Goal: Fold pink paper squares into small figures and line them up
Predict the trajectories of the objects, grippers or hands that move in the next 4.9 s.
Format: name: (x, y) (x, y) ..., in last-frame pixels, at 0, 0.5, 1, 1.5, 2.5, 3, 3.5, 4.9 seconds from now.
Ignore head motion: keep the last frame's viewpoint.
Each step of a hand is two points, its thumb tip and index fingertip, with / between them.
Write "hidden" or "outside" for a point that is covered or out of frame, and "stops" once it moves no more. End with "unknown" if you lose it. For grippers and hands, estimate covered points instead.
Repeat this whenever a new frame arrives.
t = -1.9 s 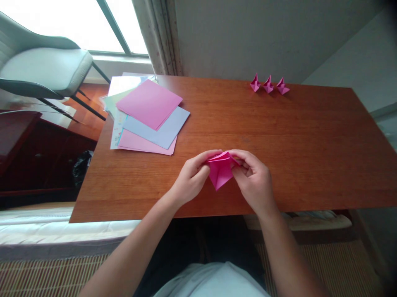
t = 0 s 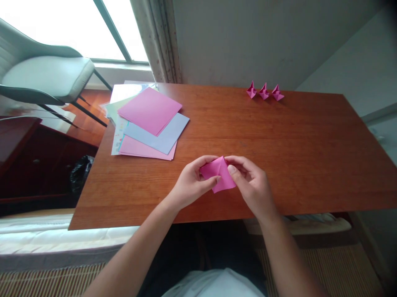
folded bright pink paper: (220, 174) (219, 175) (221, 176) (229, 176) (228, 175) (223, 173) (227, 174) (227, 174)
left hand: (224, 179)/(221, 160) (222, 174)/(220, 158) (220, 173)/(221, 152) (224, 180)/(224, 155) (224, 179)/(222, 153) (221, 174)/(219, 155) (223, 181)/(220, 165) (222, 176)/(221, 170)
right hand: (229, 167)/(224, 160) (230, 168)/(224, 161) (228, 173)/(224, 158) (229, 163)/(236, 144) (220, 164)/(247, 138) (245, 177)/(245, 157) (230, 183)/(234, 162) (232, 178)/(229, 171)

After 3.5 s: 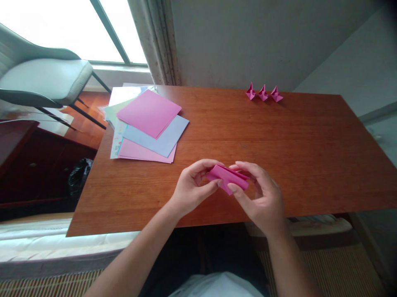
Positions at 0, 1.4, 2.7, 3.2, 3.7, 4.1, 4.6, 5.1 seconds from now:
folded bright pink paper: (228, 177) (228, 177) (226, 177) (226, 184) (225, 186) (229, 186) (231, 192) (230, 185)
left hand: (224, 184)/(221, 168) (223, 180)/(222, 173) (221, 176)/(220, 170) (225, 179)/(225, 168) (224, 176)/(220, 173) (226, 177)/(224, 174) (227, 179)/(227, 180) (224, 177)/(224, 178)
right hand: (231, 186)/(235, 165) (233, 181)/(230, 175) (237, 180)/(243, 187) (225, 172)/(222, 174) (227, 173)/(226, 177) (233, 168)/(233, 172) stops

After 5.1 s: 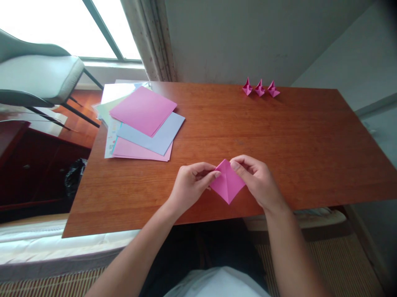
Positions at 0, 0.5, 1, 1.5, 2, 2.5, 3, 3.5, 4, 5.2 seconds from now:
folded bright pink paper: (227, 181) (223, 174) (222, 170) (218, 180) (225, 172) (222, 176) (226, 185) (220, 165) (222, 163) (217, 172)
left hand: (221, 174)/(220, 175) (216, 167)/(215, 173) (213, 164)/(212, 170) (212, 164)/(209, 172) (218, 170)/(214, 177) (215, 169)/(215, 174) (221, 174)/(220, 182) (220, 172)/(220, 171) (222, 173)/(219, 176) (203, 171)/(206, 171)
right hand: (231, 164)/(229, 170) (232, 164)/(229, 168) (221, 173)/(218, 172) (221, 182)/(215, 172) (227, 172)/(223, 170) (231, 176)/(229, 182) (230, 166)/(229, 171) (233, 153)/(229, 160) (234, 156)/(230, 161) (226, 166)/(223, 164)

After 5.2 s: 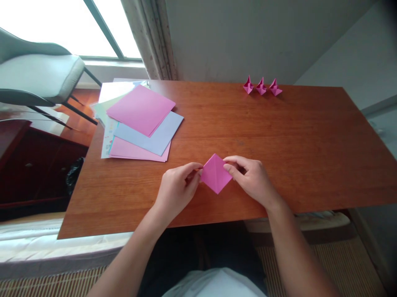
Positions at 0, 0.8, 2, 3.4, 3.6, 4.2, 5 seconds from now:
left hand: (201, 172)/(204, 172) (200, 186)/(210, 179) (200, 185)/(209, 181) (210, 186)/(216, 182) (211, 187)/(216, 182) (211, 187)/(215, 181) (209, 183)/(214, 171)
right hand: (225, 167)/(222, 165) (229, 186)/(217, 181) (226, 183)/(216, 180) (227, 174)/(217, 172) (221, 171)/(208, 161) (219, 174)/(205, 165) (221, 178)/(208, 173)

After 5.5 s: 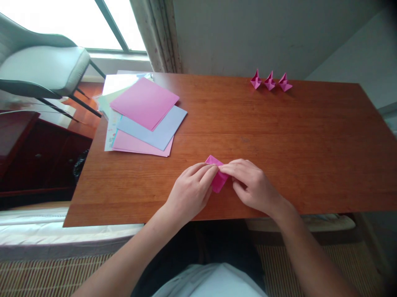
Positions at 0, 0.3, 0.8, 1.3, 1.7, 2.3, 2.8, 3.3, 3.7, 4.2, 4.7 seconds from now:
left hand: (212, 181)/(220, 171) (214, 182)/(221, 172) (215, 183)/(220, 175) (215, 180)/(219, 176) (214, 179)/(219, 176) (216, 174)/(216, 173) (217, 175)/(217, 175) (215, 176)/(216, 176) (216, 180)/(217, 179) (217, 179)/(218, 178) (216, 182)/(217, 180)
right hand: (234, 179)/(218, 174) (228, 185)/(219, 176) (227, 180)/(219, 176) (231, 178)/(224, 174) (233, 175)/(227, 174) (231, 172)/(228, 169) (232, 171)/(228, 172) (232, 172)/(228, 174) (226, 178)/(220, 179) (223, 181)/(218, 183) (225, 185)/(218, 185)

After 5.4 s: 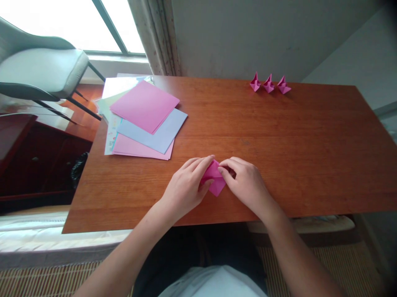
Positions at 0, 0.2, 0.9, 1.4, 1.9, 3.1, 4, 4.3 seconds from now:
left hand: (207, 179)/(215, 158) (209, 178)/(216, 159) (208, 177)/(215, 155) (210, 176)/(216, 158) (214, 187)/(219, 169) (214, 188)/(218, 170) (230, 194)/(225, 170) (231, 198)/(223, 172)
right hand: (222, 169)/(220, 172) (220, 167)/(219, 170) (219, 164)/(220, 168) (220, 164)/(220, 168) (219, 163)/(220, 168) (219, 163)/(219, 167) (218, 161)/(221, 163) (218, 161)/(221, 163)

